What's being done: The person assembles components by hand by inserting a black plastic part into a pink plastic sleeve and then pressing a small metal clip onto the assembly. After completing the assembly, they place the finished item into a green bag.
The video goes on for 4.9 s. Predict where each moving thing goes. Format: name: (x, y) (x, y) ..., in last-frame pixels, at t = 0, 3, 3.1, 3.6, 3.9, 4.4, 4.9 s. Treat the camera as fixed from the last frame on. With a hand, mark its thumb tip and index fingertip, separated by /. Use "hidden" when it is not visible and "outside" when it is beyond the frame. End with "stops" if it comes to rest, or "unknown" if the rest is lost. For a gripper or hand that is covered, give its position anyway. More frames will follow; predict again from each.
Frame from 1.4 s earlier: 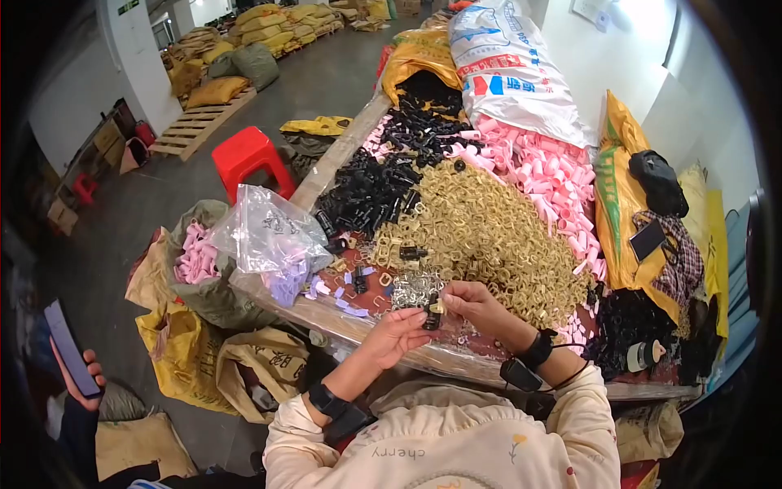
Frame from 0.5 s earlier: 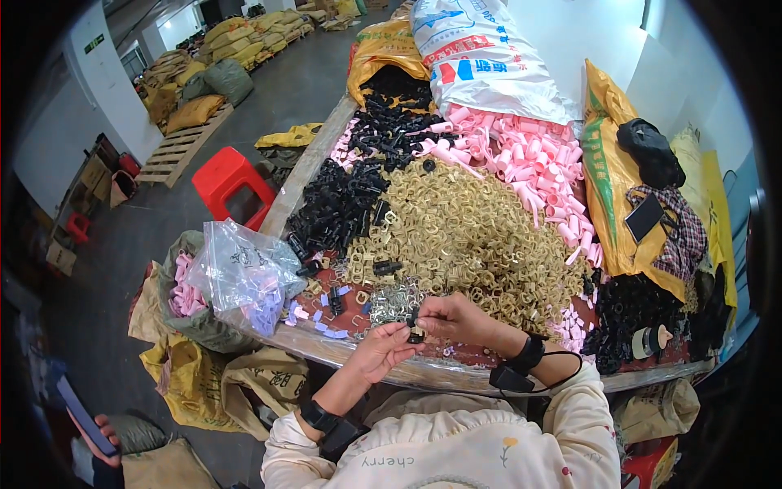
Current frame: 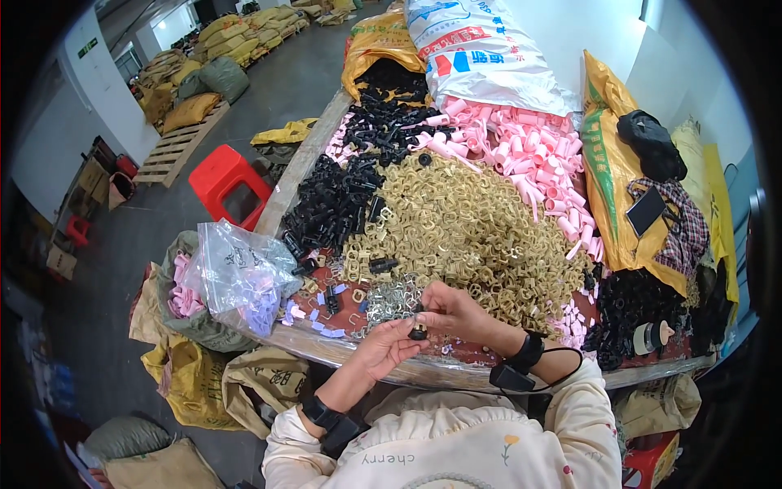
black plastic part: (418, 333) hidden hidden (467, 342) (468, 313) (482, 302) hidden
left hand: (407, 322)/(420, 322) (353, 468)/outside (392, 479)/outside (464, 361)/(471, 333) (459, 337)/(462, 316) (473, 314)/(476, 309) (479, 328)/(484, 322)
right hand: (421, 315)/(426, 310) (562, 341)/(566, 334) (560, 340)/(564, 333) (562, 329)/(564, 323) (561, 330)/(563, 310) (555, 305)/(546, 295) (500, 321)/(495, 308)

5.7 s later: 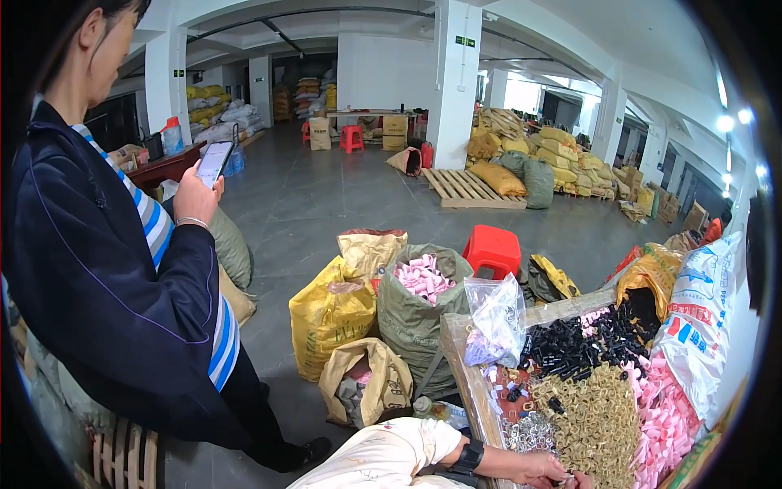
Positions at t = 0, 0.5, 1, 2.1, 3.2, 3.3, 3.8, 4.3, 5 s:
black plastic part: hidden hidden hidden (569, 432) (562, 430) (562, 429) (565, 453) (555, 470) hidden
pink plastic sleeve: hidden hidden hidden hidden (632, 483) (637, 481) outside (567, 475) (554, 474)
small pink plastic button: hidden hidden hidden (561, 430) (557, 428) (556, 427) (559, 450) hidden hidden
left hand: (566, 477)/(564, 484) (565, 478)/(562, 488) (564, 482)/outside (560, 427)/(563, 426) (558, 424)/(559, 426) (558, 424)/(558, 425) (558, 447)/(561, 447) (553, 463)/(554, 465) (558, 467)/(554, 472)
right hand: (568, 482)/(571, 476) outside/(567, 477) (558, 487)/(566, 476) outside outside (629, 487)/(638, 486) outside/(623, 482) (557, 482)/(573, 462) (544, 479)/(564, 459)

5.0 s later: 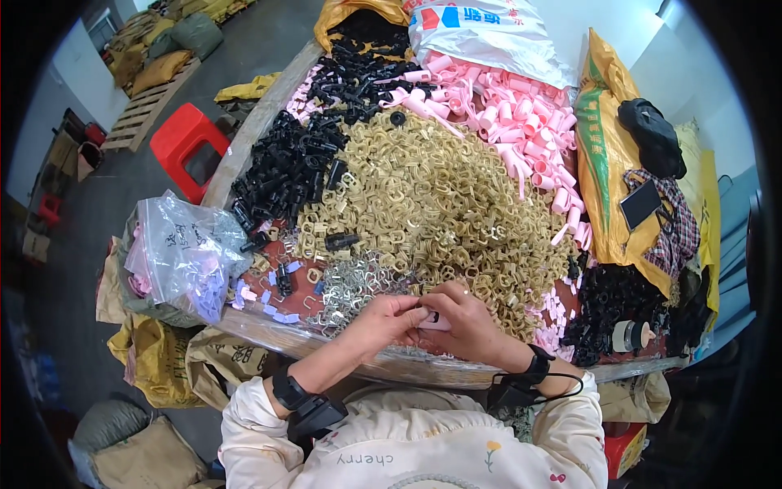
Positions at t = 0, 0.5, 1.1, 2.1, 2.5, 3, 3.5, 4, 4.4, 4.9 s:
black plastic part: (341, 241) (341, 241) (341, 241) (350, 308) (404, 313) (417, 300) (417, 294) (423, 300) (404, 304) (407, 320)
pink plastic sleeve: (434, 320) (451, 350) (587, 375) hidden hidden hidden hidden hidden hidden hidden
left hand: (428, 314)/(432, 311) (433, 338)/(434, 302) (343, 258)/(341, 232) (369, 315)/(364, 309) (421, 324)/(420, 321) (437, 304)/(438, 306) (439, 300)/(436, 301) (441, 310)/(438, 309) (398, 306)/(415, 297) (397, 318)/(411, 312)
right hand: (429, 336)/(425, 298) (441, 381)/(416, 329) (577, 376)/(583, 364) (446, 331)/(442, 321) (439, 324)/(434, 312) (450, 304)/(450, 301) (446, 304)/(447, 301) (453, 309)/(457, 308) (430, 318)/(432, 313) (417, 331)/(417, 325)

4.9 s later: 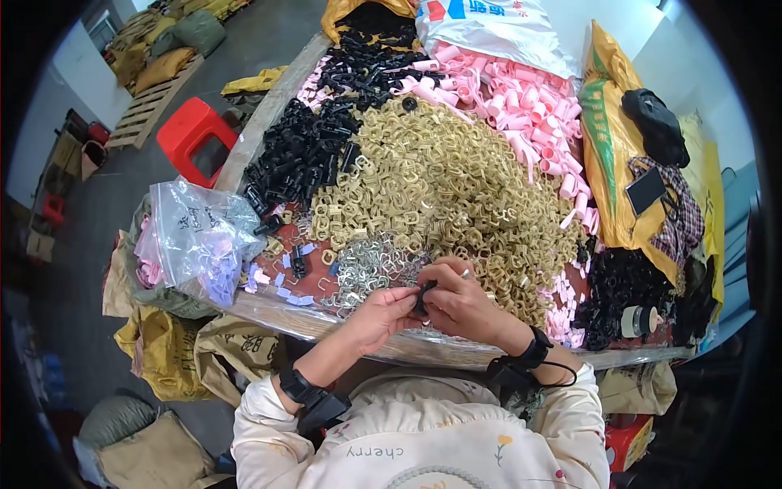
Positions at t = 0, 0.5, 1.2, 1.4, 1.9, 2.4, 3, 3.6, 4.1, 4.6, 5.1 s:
black plastic part: (423, 297) (426, 293) (368, 269) (370, 263) (388, 261) (383, 258) (383, 260) (401, 264) (392, 263) (397, 269) (396, 273)
small metal clip: hidden hidden hidden (388, 256) (402, 270) (396, 265) (395, 262) hidden hidden hidden hidden
left hand: (412, 296)/(425, 291) (416, 298)/(430, 296) (355, 276)/(364, 271) (356, 273)/(368, 267) (372, 271)/(385, 265) (369, 268)/(380, 261) (370, 272)/(379, 264) (386, 268)/(402, 259) (380, 274)/(396, 262) (386, 282)/(398, 272) (381, 284)/(388, 277)
right hand: (432, 308)/(433, 302) (432, 306)/(432, 301) (395, 263)/(392, 258) (396, 261)/(395, 261) (407, 280)/(408, 277) (401, 270)/(404, 272) (400, 268)/(401, 270) (413, 269)/(412, 271) (406, 258)/(410, 262) (405, 274)/(413, 270) (404, 279)/(410, 278)

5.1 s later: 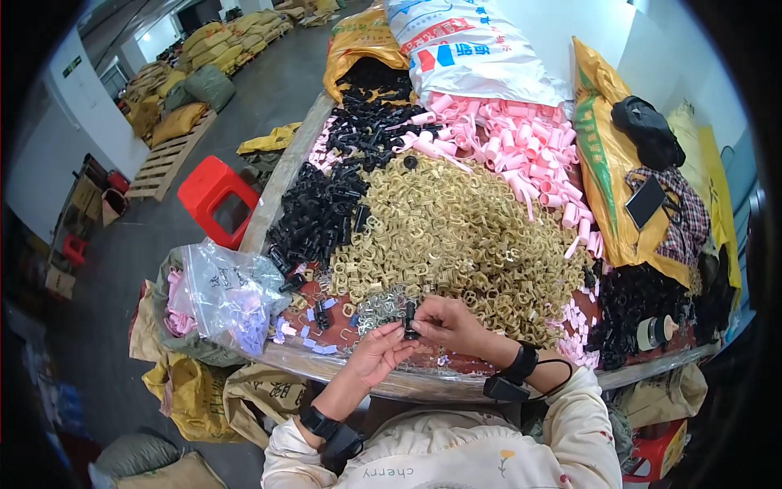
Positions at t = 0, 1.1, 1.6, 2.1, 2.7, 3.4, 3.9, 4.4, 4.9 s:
black plastic part: (411, 320) (358, 311) (409, 336) (409, 366) (314, 307) (364, 323) (460, 323) (479, 319) (494, 319)
tan plastic ring clip: hidden hidden hidden hidden (314, 316) (362, 332) (456, 333) (475, 329) (489, 329)
small pink plastic button: hidden hidden hidden hidden hidden hidden hidden (557, 322) (507, 335)
left hand: (397, 331)/(403, 325) (352, 320)/(354, 314) (398, 334)/(408, 329) (404, 352)/(415, 351) (310, 317)/(310, 307) (357, 331)/(358, 317) (452, 334)/(456, 320) (472, 329)/(476, 316) (483, 328)/(491, 318)
right hand: (417, 326)/(422, 324) (383, 296)/(376, 284) (425, 337)/(415, 321) (427, 366)/(408, 352) (398, 321)/(397, 319) (490, 320)/(495, 315) (559, 328)/(564, 324) (561, 327)/(566, 325) (518, 332)/(521, 329)

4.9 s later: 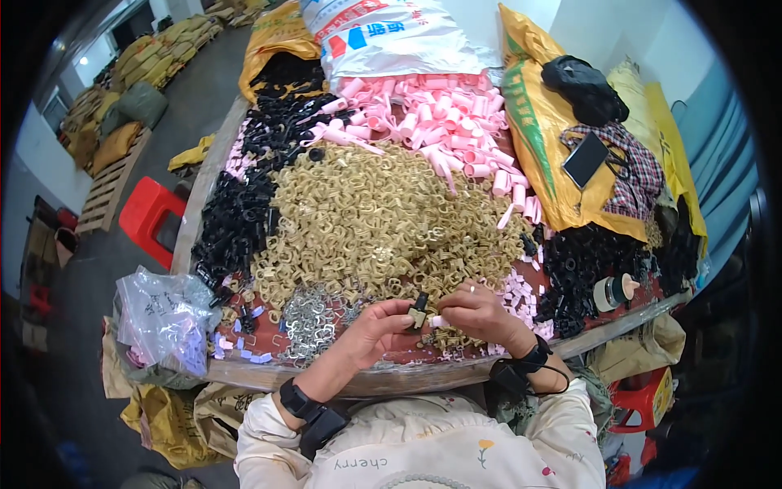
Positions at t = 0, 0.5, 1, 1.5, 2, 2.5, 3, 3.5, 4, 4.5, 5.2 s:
black plastic part: (419, 307) (410, 308) (405, 298) (411, 296) (417, 294) (382, 278) (362, 284) (349, 292) hidden hidden hidden
pink plastic sleeve: hidden hidden hidden hidden hidden hidden hidden (479, 203) (365, 295) (369, 299) (420, 339)
tan plastic ring clip: (415, 318) (407, 321) (405, 312) (407, 308) (410, 304) (378, 287) hidden hidden hidden hidden hidden
small pink plastic button: (437, 322) (428, 314) (417, 306) hidden hidden hidden hidden hidden hidden hidden hidden
left hand: (407, 318)/(417, 306) (400, 325)/(406, 307) (397, 315)/(403, 299) (400, 312)/(411, 305) (409, 303)/(419, 300) (375, 286)/(381, 278) (353, 289)/(358, 279) (343, 298)/(348, 287) (342, 307)/(352, 295) (359, 302)/(366, 288) (396, 329)/(395, 294)
right hand: (449, 316)/(451, 314) (422, 317)/(417, 313) (421, 309)/(416, 300) (414, 320)/(411, 301) (434, 294)/(435, 273) (509, 201)/(519, 197) (506, 198)/(510, 193) (490, 206)/(486, 189) (394, 292)/(381, 291) (391, 306)/(366, 297) (417, 375)/(372, 325)

